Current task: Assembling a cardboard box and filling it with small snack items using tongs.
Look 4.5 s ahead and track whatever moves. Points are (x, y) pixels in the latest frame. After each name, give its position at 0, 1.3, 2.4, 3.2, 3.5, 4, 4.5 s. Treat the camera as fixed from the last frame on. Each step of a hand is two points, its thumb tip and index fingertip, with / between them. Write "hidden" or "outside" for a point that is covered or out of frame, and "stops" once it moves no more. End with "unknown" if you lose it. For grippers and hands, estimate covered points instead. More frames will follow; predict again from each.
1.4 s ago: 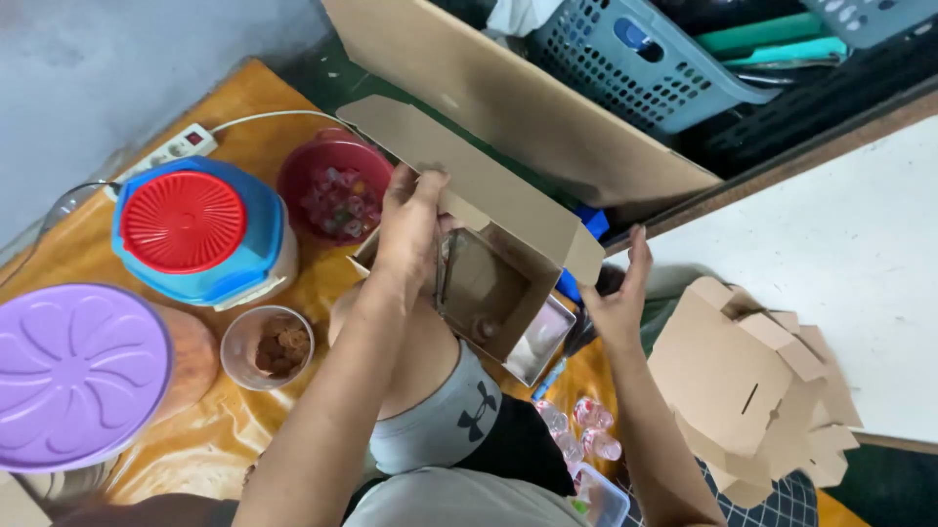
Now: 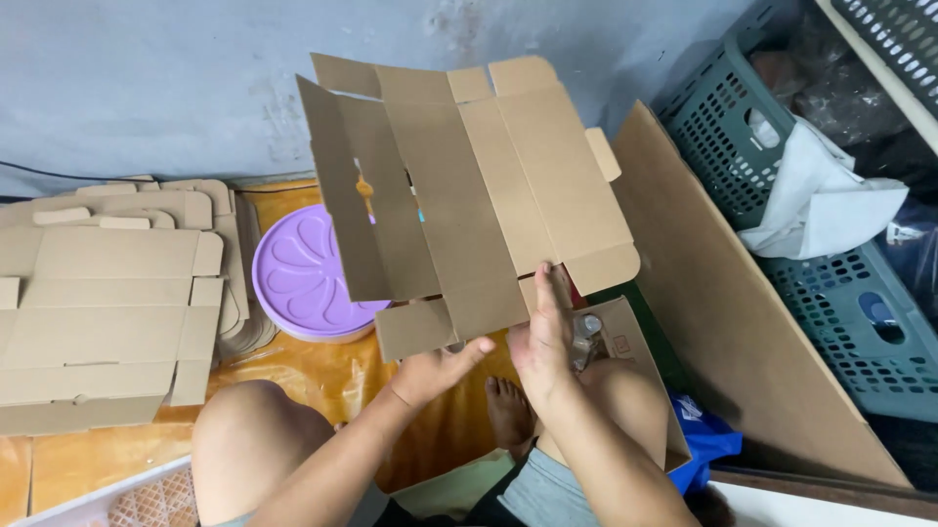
brown folding cardboard box: (462, 205) (468, 302) (436, 298) (439, 308) (443, 313) (444, 327) (440, 328)
left hand: (489, 348)/(462, 304) (354, 265)/(355, 247) (335, 221)/(344, 231) (331, 222)/(325, 225) (327, 217)/(342, 220) (332, 223)/(350, 230) (350, 231)/(352, 225)
right hand: (549, 262)/(549, 256) (599, 220)/(588, 237) (545, 208)/(521, 212) (542, 212)/(538, 212) (549, 204)/(549, 205) (553, 199)/(521, 215) (514, 247)/(520, 216)

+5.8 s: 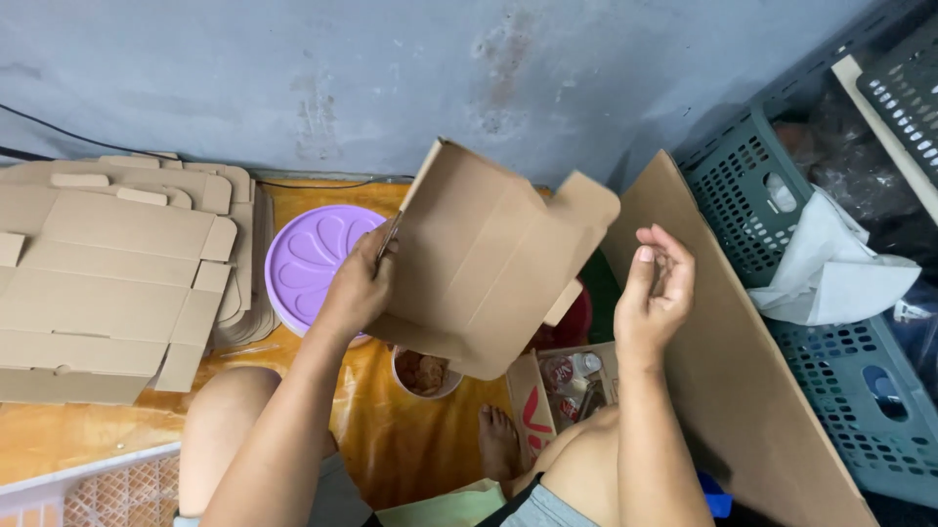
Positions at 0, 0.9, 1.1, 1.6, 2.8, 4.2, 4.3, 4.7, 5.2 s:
brown folding cardboard box: (484, 256) (467, 169) (477, 168) (486, 216) (484, 250) (464, 245) stops
left hand: (393, 255)/(400, 227) (430, 264)/(408, 247) (360, 228)/(380, 206) (344, 219)/(363, 184) (365, 230)/(378, 230) (352, 218)/(357, 217) (354, 219)/(356, 219) (351, 215)/(345, 208) (316, 211)/(360, 201)
right hand: (643, 252)/(655, 230) (531, 266)/(556, 229) (571, 258)/(574, 221) (604, 267)/(582, 248) (612, 250)/(585, 253) (586, 256)/(584, 252) (579, 257)/(580, 243) (569, 268)/(571, 242) (569, 265)/(567, 245)

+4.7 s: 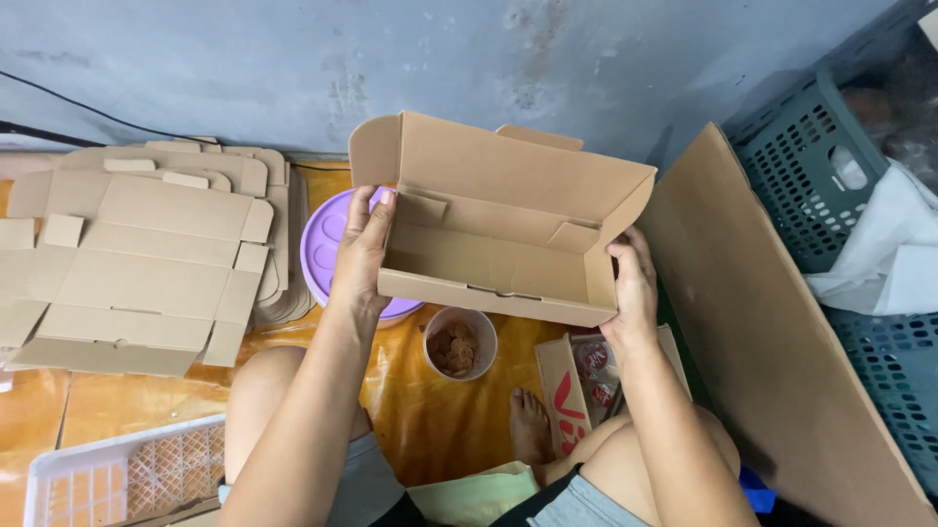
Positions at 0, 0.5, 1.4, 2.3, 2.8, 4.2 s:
brown folding cardboard box: (498, 231) (504, 227) (498, 252) stops
left hand: (385, 194)/(379, 186) (350, 190)/(394, 179) (379, 202)/(385, 187) (382, 212)/(389, 191) (390, 223)/(395, 200) (373, 210)/(394, 196)
right hand: (612, 251)/(615, 223) (612, 248)/(610, 226) (620, 244)/(614, 229) (597, 251)/(594, 222) (600, 253)/(600, 227) (626, 250)/(609, 206)

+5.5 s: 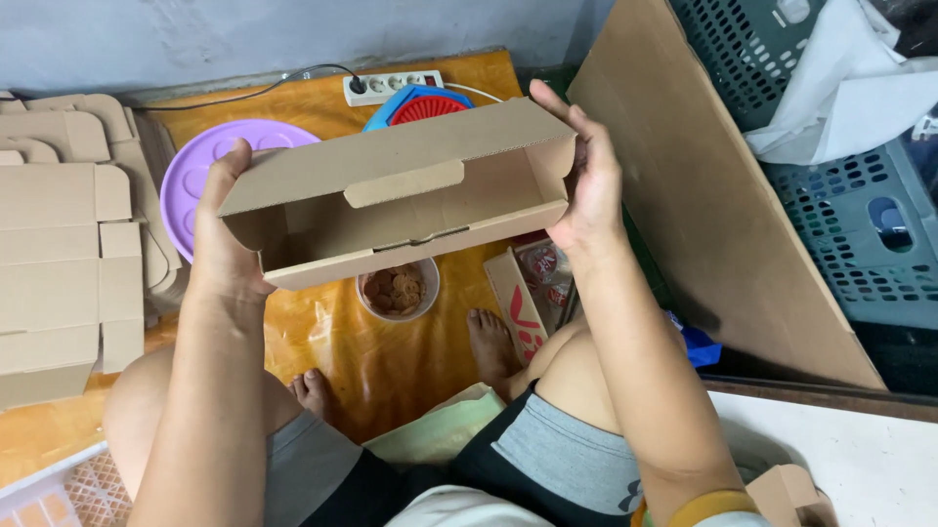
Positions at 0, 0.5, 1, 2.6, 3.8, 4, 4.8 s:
brown folding cardboard box: (403, 198) (371, 179) (365, 120) hidden (349, 150) (372, 149) (400, 150)
bunch of small jelly cups: hidden hidden hidden (516, 216) (528, 178) (556, 142) (505, 116)
left hand: (226, 152)/(271, 161) (213, 154)/(244, 149) (210, 99)/(230, 99) unknown
right hand: (580, 118)/(534, 92) (630, 89)/(586, 74) (552, 195)/(542, 183) (515, 206)/(514, 203) (534, 175)/(533, 167) (564, 146)/(563, 120) (519, 129)/(510, 100)

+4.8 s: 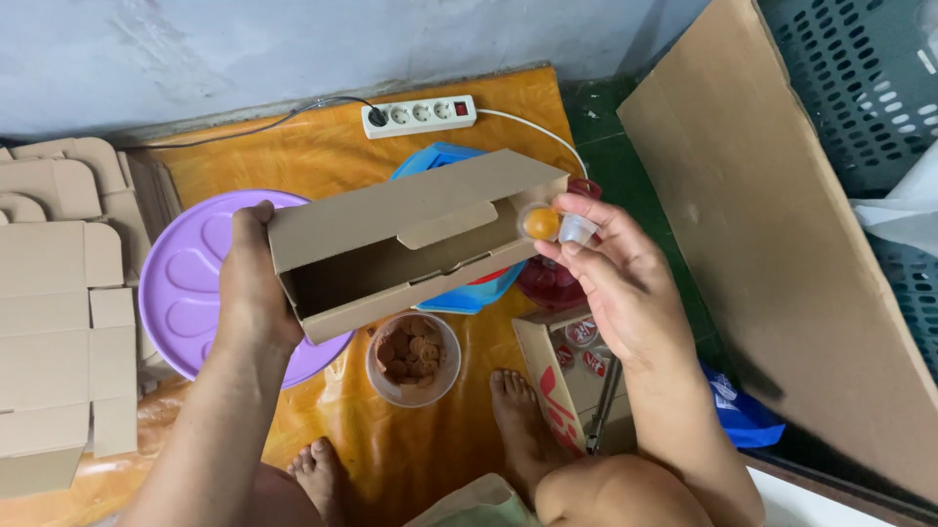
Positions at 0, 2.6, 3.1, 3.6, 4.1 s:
brown folding cardboard box: (415, 242) hidden hidden (273, 227) (253, 237)
bunch of small jelly cups: (554, 225) hidden hidden (366, 160) (350, 181)
sealed Vit water cup: hidden (581, 428) (691, 452) (696, 438) (652, 433)
right hand: (572, 248)/(562, 202) (585, 422)/(587, 421) (722, 470)/(700, 453) (727, 470)/(707, 433) (671, 435)/(675, 416)

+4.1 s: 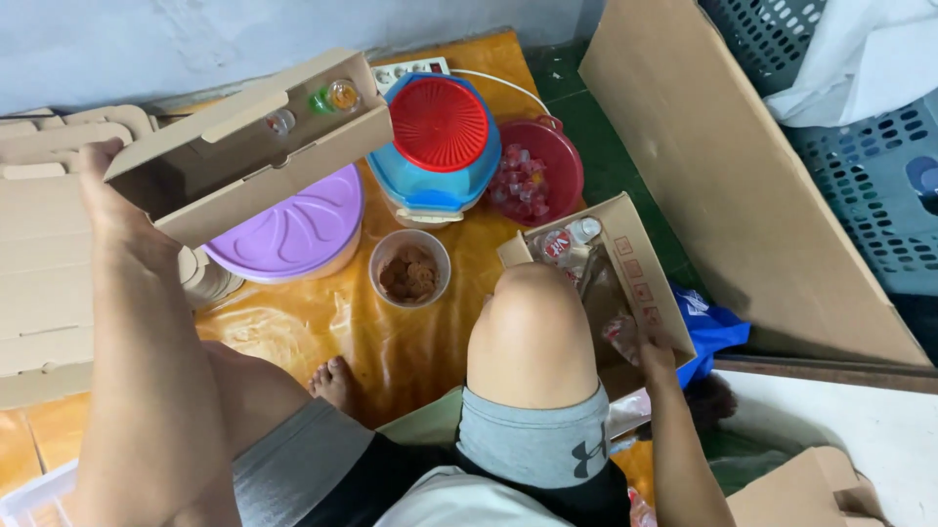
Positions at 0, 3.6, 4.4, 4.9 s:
brown folding cardboard box: (249, 149) hidden (201, 194) (201, 194)
sealed Vit water cup: (623, 337) (605, 349) hidden hidden
sealed Vit water cup: hidden (698, 390) (474, 274) (324, 231)
right hand: (638, 334)/(644, 321) (728, 391)/(686, 387) (539, 245)/(487, 222) (357, 260)/(341, 163)

